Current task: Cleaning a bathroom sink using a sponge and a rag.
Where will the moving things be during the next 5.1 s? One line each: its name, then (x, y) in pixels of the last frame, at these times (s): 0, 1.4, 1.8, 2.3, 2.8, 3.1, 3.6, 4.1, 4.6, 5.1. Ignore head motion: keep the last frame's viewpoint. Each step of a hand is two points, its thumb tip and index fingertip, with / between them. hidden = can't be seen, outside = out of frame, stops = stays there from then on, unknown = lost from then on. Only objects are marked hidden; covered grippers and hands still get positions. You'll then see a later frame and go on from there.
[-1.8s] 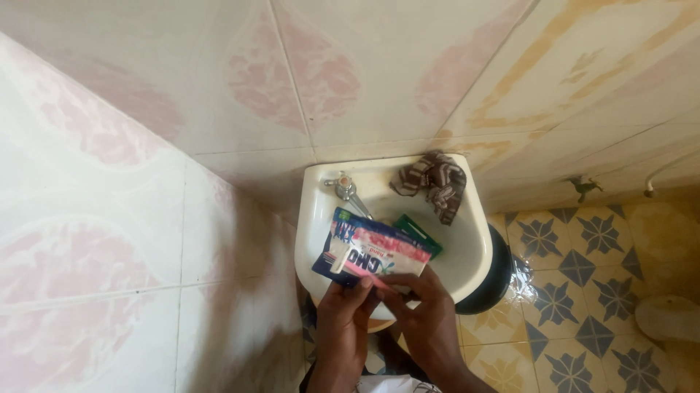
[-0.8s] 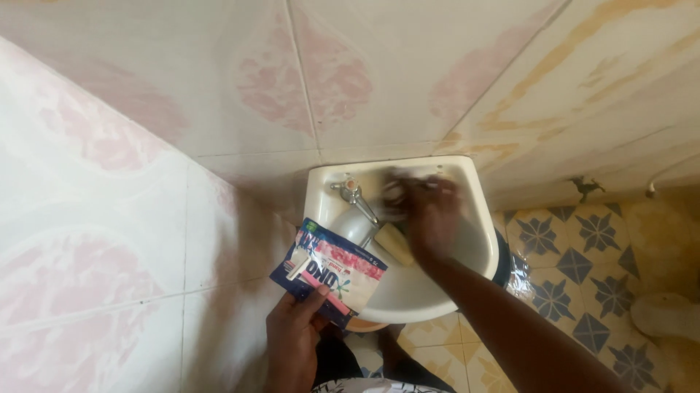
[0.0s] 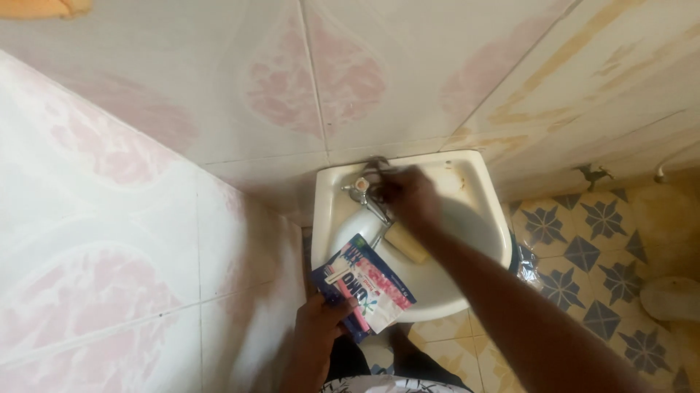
brown and white patterned rag: (378, 179) (396, 192) (396, 192) (396, 192) (396, 192) (385, 182) (401, 194) (353, 186) (369, 256) (347, 205)
bunch of blue and pink detergent sachets: (362, 288) (484, 261) (492, 269) (488, 273) (474, 274) stops
left hand: (351, 301)/(349, 295) (470, 268)/(478, 264) (472, 273)/(486, 267) (468, 258)/(460, 258) (430, 284)/(421, 274) (357, 250)/(348, 233) (337, 217)/(338, 193) (315, 208)/(322, 193) (346, 244)/(356, 267) (321, 214)/(325, 197)
right hand: (380, 184)/(383, 175) (484, 230)/(479, 219) (475, 221)/(466, 213) (475, 231)/(467, 222) (442, 216)/(438, 204) (388, 191)/(386, 175) (407, 181)/(395, 171) (375, 178)/(370, 168) (356, 273)/(365, 252) (325, 248)/(327, 206)

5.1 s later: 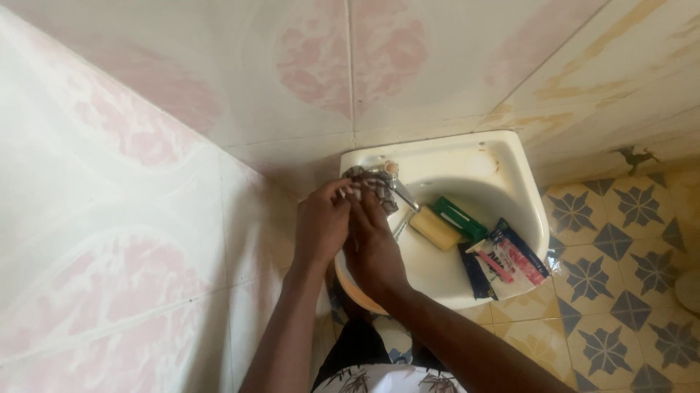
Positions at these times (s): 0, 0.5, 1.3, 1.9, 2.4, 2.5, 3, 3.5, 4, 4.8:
brown and white patterned rag: (370, 190) (365, 188) (368, 167) (363, 185) (356, 200) (360, 194) (368, 190) (369, 189) (423, 160) (459, 164)
left hand: (344, 199)/(347, 182) (334, 182)/(336, 179) (337, 177)/(338, 167) (346, 183)/(338, 168) (345, 188)/(343, 173) (349, 175)/(347, 160) (360, 169)/(363, 149) (353, 170)/(363, 155) (357, 181)/(358, 160) (357, 190)/(358, 168)
right hand: (348, 233)/(351, 190) (333, 227)/(350, 181) (323, 212)/(338, 163) (321, 245)/(323, 206) (386, 268)/(376, 253) (399, 272)/(388, 260) (411, 169)/(404, 159) (386, 163)/(370, 145) (439, 152)/(439, 141) (479, 151)/(479, 155)

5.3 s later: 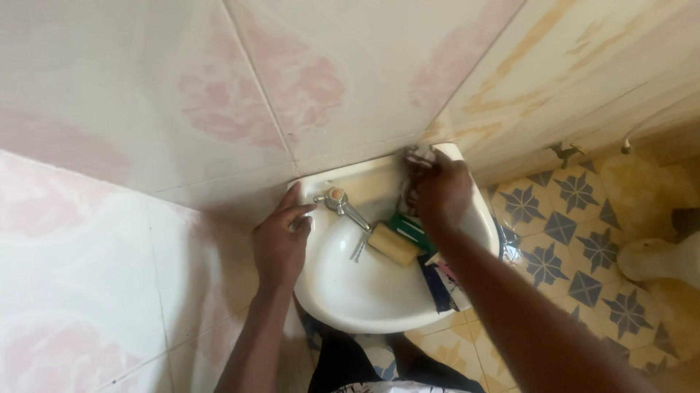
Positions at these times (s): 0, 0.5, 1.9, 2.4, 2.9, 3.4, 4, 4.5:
brown and white patterned rag: (418, 175) (411, 174) (346, 250) (340, 246) (332, 244) (333, 264) (337, 249) (340, 248)
left hand: (309, 220)/(312, 205) (320, 274)/(312, 244) (308, 271)/(310, 233) (310, 272)/(313, 234) (309, 269)/(314, 233) (311, 262)/(314, 233) stops
right hand: (420, 164)/(421, 155) (396, 171)/(402, 176) (360, 233)/(357, 231) (337, 239)/(334, 240) (333, 245)/(339, 241) (319, 282)/(323, 262) (330, 259)/(333, 244) (332, 268)/(333, 247)

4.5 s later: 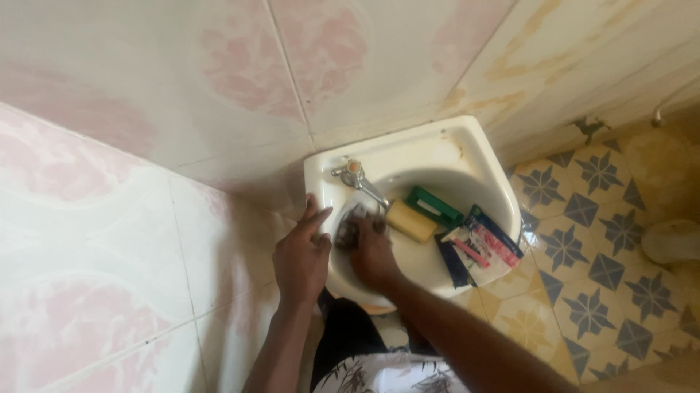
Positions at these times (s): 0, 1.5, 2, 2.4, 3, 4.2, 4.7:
brown and white patterned rag: (355, 227) (361, 267) (357, 263) (356, 255) (363, 235) (375, 231) (371, 249)
left hand: (326, 236)/(328, 207) (327, 238)/(331, 216) (326, 239)/(330, 216) (326, 238)/(328, 217) (327, 236)/(328, 216) (340, 243)/(305, 218) (333, 252)/(309, 226)
right hand: (347, 247)/(348, 226) (369, 278)/(362, 273) (357, 272)/(353, 262) (358, 272)/(356, 256) (345, 261)/(349, 234) (352, 262)/(346, 240) (366, 267)/(355, 251)

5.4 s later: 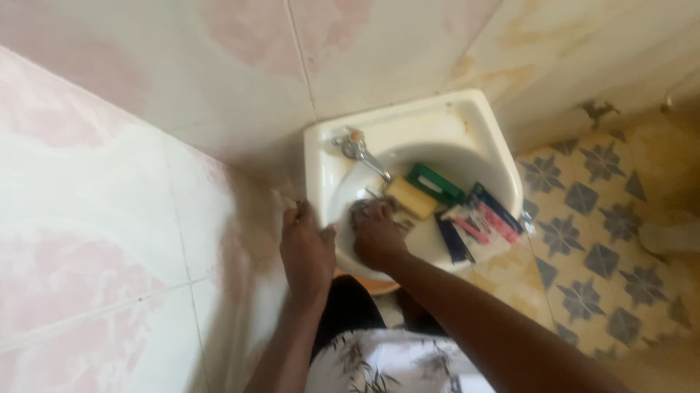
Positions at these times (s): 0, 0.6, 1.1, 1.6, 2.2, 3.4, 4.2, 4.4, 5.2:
brown and white patterned rag: (374, 213) (366, 227) (345, 254) (406, 267) (394, 259) (314, 145) (326, 142) stops
left hand: (334, 227)/(304, 201) (332, 225)/(303, 198) (332, 227)/(304, 201) (331, 225)/(303, 202) (307, 251)/(313, 256) (335, 146)/(305, 135) (319, 143)/(313, 135) (308, 139)/(307, 132) (307, 146)/(300, 118)
right hand: (357, 233)/(354, 218) (355, 259)/(347, 245) (341, 261)/(339, 249) (413, 284)/(407, 273) (395, 278)/(393, 250) (401, 225)/(386, 237) (412, 215)/(398, 222) (420, 214)/(406, 218) (357, 112)/(341, 98)

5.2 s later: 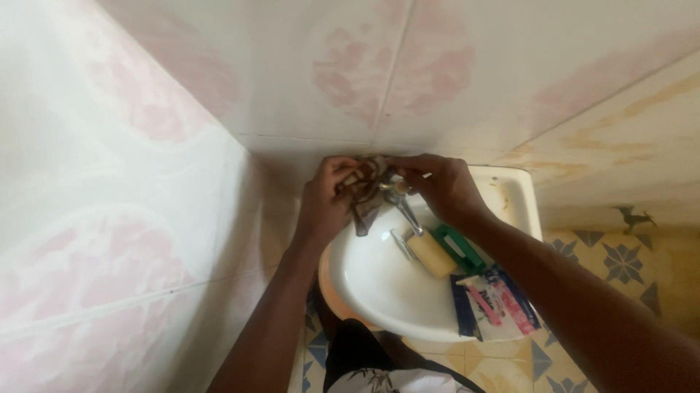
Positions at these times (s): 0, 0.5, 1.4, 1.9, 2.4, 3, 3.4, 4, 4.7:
brown and white patterned rag: (367, 188) (377, 198) (408, 171) (419, 177) (477, 184) (428, 191) (442, 193) (465, 194) (448, 195)
left hand: (351, 190)/(351, 163) (371, 187)/(372, 161) (375, 212)/(374, 176) (372, 224)/(375, 178) (373, 231)/(342, 188) stops
right hand: (406, 175)/(394, 158) (404, 175)/(396, 159) (428, 176)/(432, 177) (437, 177)/(436, 177) (468, 178)/(480, 199) (421, 192)/(425, 192) (437, 209)/(445, 188) (451, 210)/(462, 199) (448, 201)/(461, 189)

